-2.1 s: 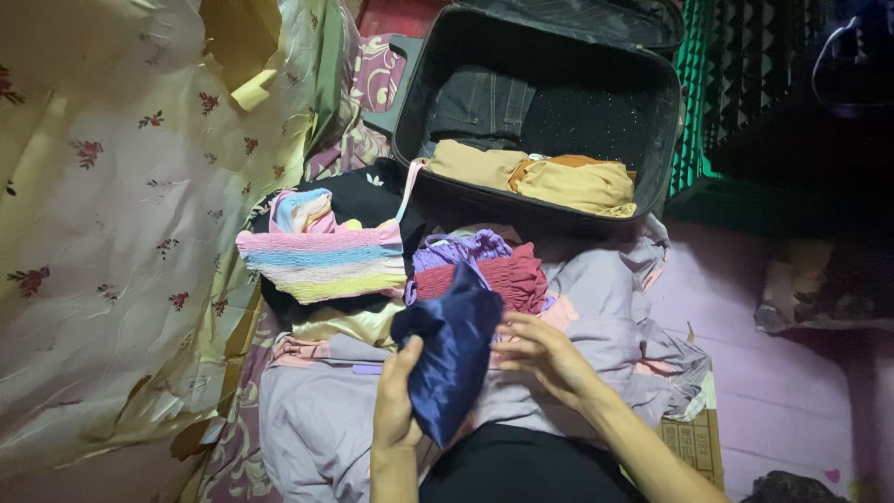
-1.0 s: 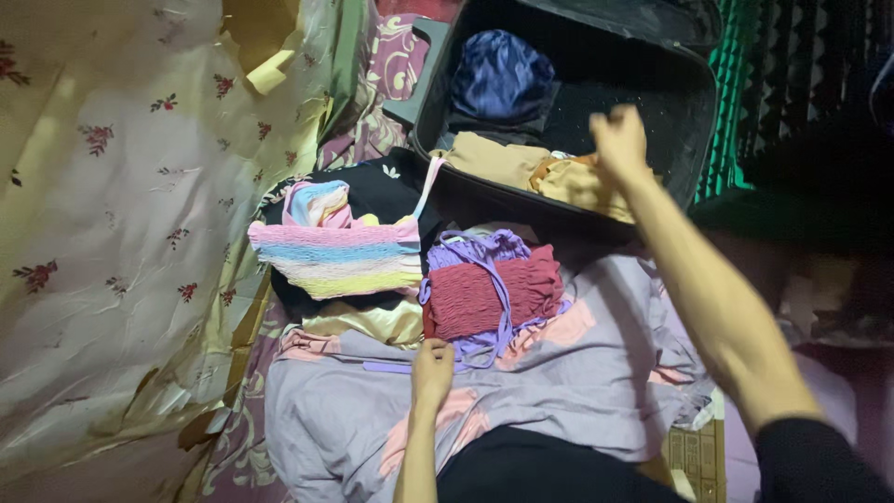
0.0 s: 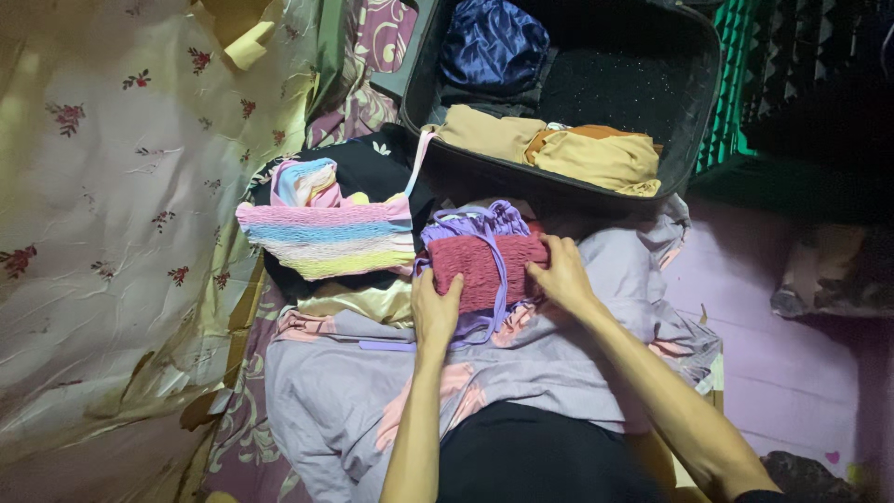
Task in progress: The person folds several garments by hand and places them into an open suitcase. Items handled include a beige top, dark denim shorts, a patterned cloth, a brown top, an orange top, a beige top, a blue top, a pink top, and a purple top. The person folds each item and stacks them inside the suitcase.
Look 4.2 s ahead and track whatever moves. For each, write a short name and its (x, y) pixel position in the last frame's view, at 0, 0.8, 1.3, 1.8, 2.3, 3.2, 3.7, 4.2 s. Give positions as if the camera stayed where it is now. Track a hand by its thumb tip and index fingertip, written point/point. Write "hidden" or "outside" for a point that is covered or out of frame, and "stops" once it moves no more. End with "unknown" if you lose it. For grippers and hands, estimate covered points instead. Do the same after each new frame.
dark pink smocked top: (485, 270) (486, 272) (487, 321) (500, 280) (547, 174) (500, 129) stops
purple smocked top: (475, 224) (475, 224) (475, 224) (475, 224) (475, 224) (475, 224) (475, 224) (483, 271)
left hand: (461, 277)/(437, 273) (476, 279)/(475, 265) (486, 307)/(486, 278) (436, 254)/(443, 232) (472, 148)/(472, 138) (510, 151)/(495, 155) (451, 298)/(436, 292) (470, 279)/(449, 279)
right hand: (529, 268)/(543, 238) (508, 279)/(496, 242) (527, 320)/(504, 292) (553, 272)/(534, 255) (595, 179)/(598, 172) (524, 162)/(527, 169) (518, 265)/(522, 238) (507, 280)/(518, 257)

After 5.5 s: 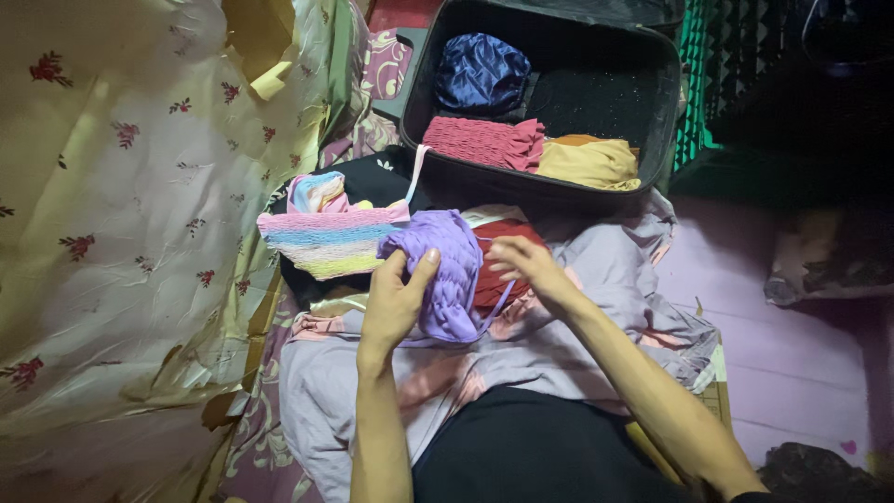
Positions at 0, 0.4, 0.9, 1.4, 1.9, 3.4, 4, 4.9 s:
purple smocked top: (440, 272) (441, 269) (416, 289) (434, 285) (476, 254) (432, 278) (466, 262) (491, 233)
left hand: (435, 256)/(438, 258) (403, 268)/(422, 266) (369, 282)/(388, 258) (389, 286)/(408, 262) (468, 293)/(469, 283) (415, 272)/(437, 247) (439, 282)/(472, 252) (461, 282)/(477, 265)
right hand: (504, 252)/(493, 249) (523, 247)/(513, 255) (541, 242)/(513, 213) (479, 285)/(456, 275) (539, 248)/(519, 234) (517, 274)/(497, 258) (526, 272)/(512, 261) (546, 236)/(520, 232)

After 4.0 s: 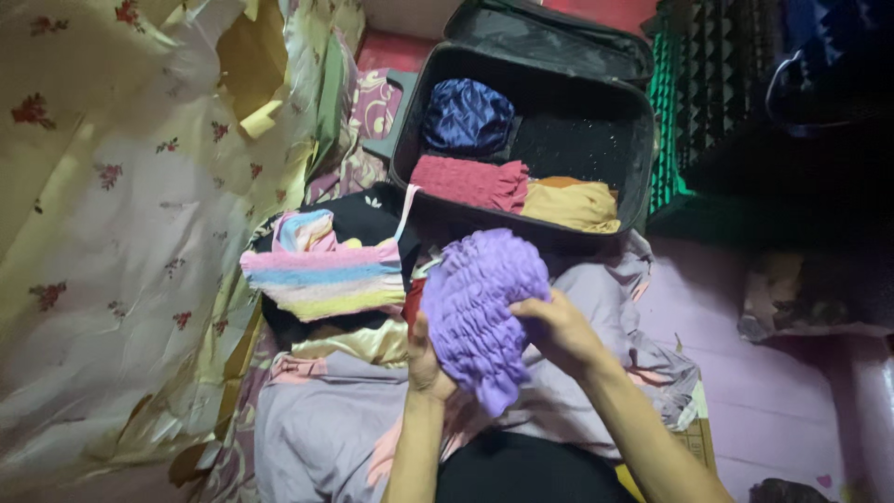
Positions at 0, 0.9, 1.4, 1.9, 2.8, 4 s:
purple smocked top: (482, 312) (489, 297) (504, 348) (513, 352) (500, 375) (461, 296)
left hand: (427, 316)/(459, 285) (448, 315)/(463, 298) (439, 341)/(459, 294) (505, 330)/(519, 315) (446, 338)/(473, 308) (419, 320)/(415, 283)
right hand: (513, 306)/(499, 295) (532, 272)/(506, 267) (520, 314)/(501, 311) (548, 312)/(510, 285) (489, 335)/(467, 325) (522, 271)/(501, 255)

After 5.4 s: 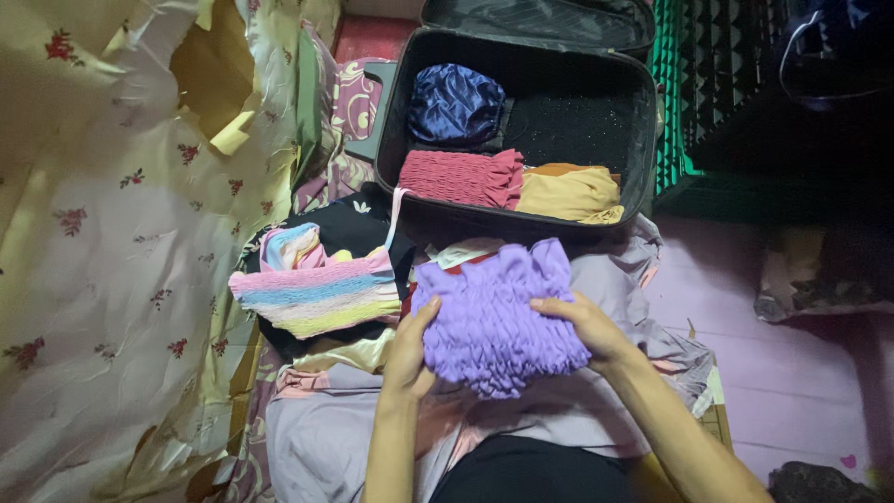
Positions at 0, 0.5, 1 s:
purple smocked top: (494, 319) (476, 172) (449, 180)
left hand: (436, 303)/(451, 288) (424, 142)/(430, 130) (406, 166)/(389, 151)
right hand: (536, 303)/(515, 293) (520, 168)/(502, 161) (489, 186)/(504, 182)

